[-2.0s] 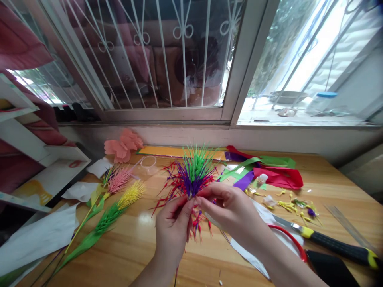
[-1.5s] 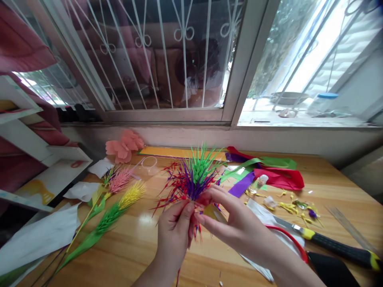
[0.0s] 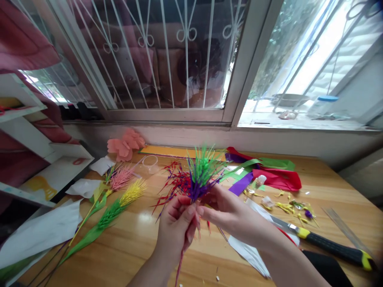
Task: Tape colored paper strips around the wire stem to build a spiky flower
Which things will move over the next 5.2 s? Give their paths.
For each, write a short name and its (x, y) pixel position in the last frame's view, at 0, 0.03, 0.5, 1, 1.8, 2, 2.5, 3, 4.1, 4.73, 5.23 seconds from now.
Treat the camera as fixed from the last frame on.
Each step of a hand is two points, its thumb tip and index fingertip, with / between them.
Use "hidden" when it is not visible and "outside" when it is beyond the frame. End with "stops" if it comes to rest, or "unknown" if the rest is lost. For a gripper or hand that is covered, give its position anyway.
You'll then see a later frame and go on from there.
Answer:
green and purple spiky paper flower on wire stem: (199, 180) (196, 179) (194, 177) (198, 179) (172, 173) (173, 173) (159, 175) (159, 170) (191, 198) (193, 198) (194, 198)
yellowish tape roll: hidden hidden (205, 212) (209, 213) (159, 207) (155, 202) (143, 202) (143, 199) (170, 225) (171, 224) (173, 222)
black smartphone: (326, 269) (326, 269) (326, 269) (326, 269) outside outside outside outside stops
left hand: (196, 203)/(190, 204) (195, 202)/(190, 204) (191, 196)/(193, 211) (196, 198)/(195, 205) (176, 202)/(171, 199) (174, 198)/(168, 197) (161, 197)/(157, 197) (157, 190)/(156, 192) (186, 229)/(180, 224) (189, 227)/(182, 224) (189, 226)/(183, 224)
right hand: (196, 208)/(191, 196) (196, 209)/(192, 198) (200, 212)/(203, 201) (210, 210)/(211, 202) (304, 273)/(332, 269) outside outside outside outside outside outside

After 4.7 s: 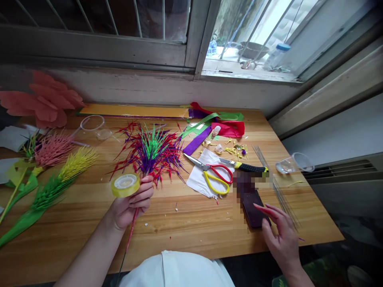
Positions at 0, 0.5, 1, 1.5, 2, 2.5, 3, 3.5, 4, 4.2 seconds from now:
green and purple spiky paper flower on wire stem: (150, 155) (152, 155) (151, 155) (152, 155) (151, 156) (154, 159) (154, 159) (154, 158) (126, 159) (120, 160)
yellowish tape roll: (125, 185) (128, 182) (126, 181) (129, 178) (127, 179) (132, 181) (134, 184) (134, 183) (110, 186) (103, 192)
left hand: (147, 183)/(139, 182) (148, 181)/(141, 181) (147, 180)/(141, 180) (148, 180)/(143, 179) (147, 180)/(142, 180) (150, 181)/(146, 182) (150, 181)/(147, 183) (152, 183)/(144, 186) (129, 180)/(125, 182) (126, 183)/(118, 186)
right hand: (264, 218)/(260, 206) (268, 216)/(266, 207) (273, 216)/(280, 211) (268, 219)/(277, 213) (278, 217)/(282, 211) (177, 188)/(179, 197) (167, 182)/(175, 193) (167, 182)/(175, 192) (169, 181)/(176, 191) (166, 169)/(171, 177)

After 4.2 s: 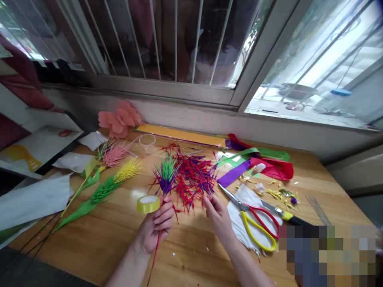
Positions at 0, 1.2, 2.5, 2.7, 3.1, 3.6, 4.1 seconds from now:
green and purple spiky paper flower on wire stem: (166, 177) (161, 178) (182, 178) stops
yellowish tape roll: (148, 204) (141, 202) (160, 207) (159, 206) (159, 207) (161, 206) (158, 203)
thin red and purple paper spike: hidden (180, 181) (177, 189) stops
left hand: (167, 201)/(161, 202) (155, 197)/(159, 203) (176, 201)/(178, 217) (176, 202)/(177, 219) (177, 202)/(177, 217) (178, 202)/(176, 219) (174, 198)/(173, 222)
right hand: (204, 197)/(207, 208) (180, 180)/(185, 183) (179, 191)/(182, 191) (177, 190)/(180, 192) (177, 191)/(179, 192) (176, 193)/(178, 194) (180, 194)/(181, 194)

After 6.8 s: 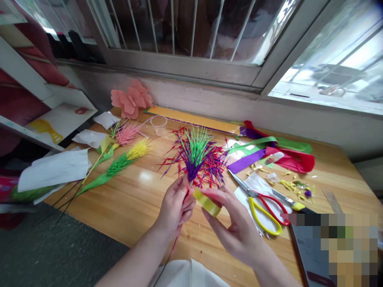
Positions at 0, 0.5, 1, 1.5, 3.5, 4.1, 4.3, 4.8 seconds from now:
yellowish tape roll: (207, 203) (208, 198) (205, 196) (202, 197) hidden (166, 173) (168, 175) (171, 181)
left hand: (190, 178)/(188, 191) (190, 181)/(190, 187) (188, 180)/(189, 188) (190, 180)/(185, 183) unknown
right hand: (210, 212)/(201, 191) (211, 206)/(205, 190) (210, 203)/(204, 189) (204, 206)/(201, 193) (179, 184)/(181, 164) (223, 192)/(216, 192) (220, 191)/(215, 192) (221, 188)/(219, 187)

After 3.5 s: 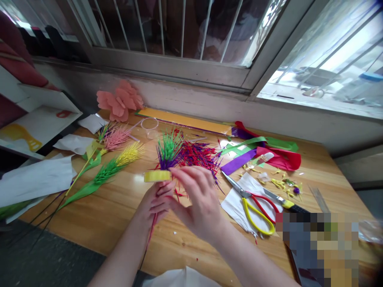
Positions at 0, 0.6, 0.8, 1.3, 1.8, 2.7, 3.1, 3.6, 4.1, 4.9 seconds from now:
green and purple spiky paper flower on wire stem: hidden (180, 162) (180, 162) (181, 162) (185, 169) (184, 165) (187, 163) (187, 163) (188, 163) (189, 170)
yellowish tape roll: hidden (158, 180) (159, 182) (163, 189) (166, 207) (168, 193) (167, 192) (168, 193) (170, 193) (180, 210)
thin red and purple paper spike: hidden hidden (208, 194) (209, 190) (224, 178) (184, 176) (179, 175) (178, 175) (180, 177) hidden
right hand: (171, 193)/(172, 172) (217, 194)/(211, 195) (214, 194)/(209, 195) (215, 191)/(213, 190) (227, 179)/(228, 179) (185, 179)/(190, 181) (183, 177)/(184, 180) (183, 178)/(182, 178) (184, 178)/(183, 179) (183, 225)/(178, 209)

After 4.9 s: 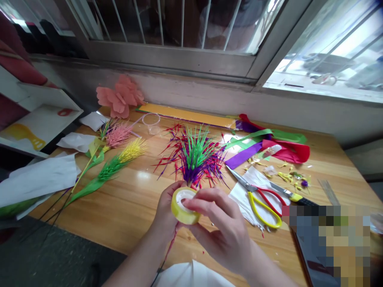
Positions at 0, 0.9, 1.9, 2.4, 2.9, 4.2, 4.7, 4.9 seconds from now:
green and purple spiky paper flower on wire stem: (194, 165) (198, 166) (186, 156) (189, 157) (188, 156) (195, 156) (177, 155) (171, 155)
yellowish tape roll: (186, 205) (206, 206) (202, 199) (203, 197) (203, 199) (180, 189) (174, 180) (155, 177)
left hand: (194, 190)/(186, 193) (194, 189)/(187, 193) (183, 176)/(185, 184) (180, 175)/(184, 185) (182, 179)/(183, 184) (188, 184)/(183, 186) (173, 184)/(169, 177) (169, 179)/(165, 170)
right hand: (190, 220)/(185, 204) (214, 215)/(210, 208) (195, 209)/(207, 203) (202, 203)/(207, 202) (205, 207)/(209, 205) (190, 191)/(177, 189) (205, 183)/(206, 170) (227, 168)/(226, 164)

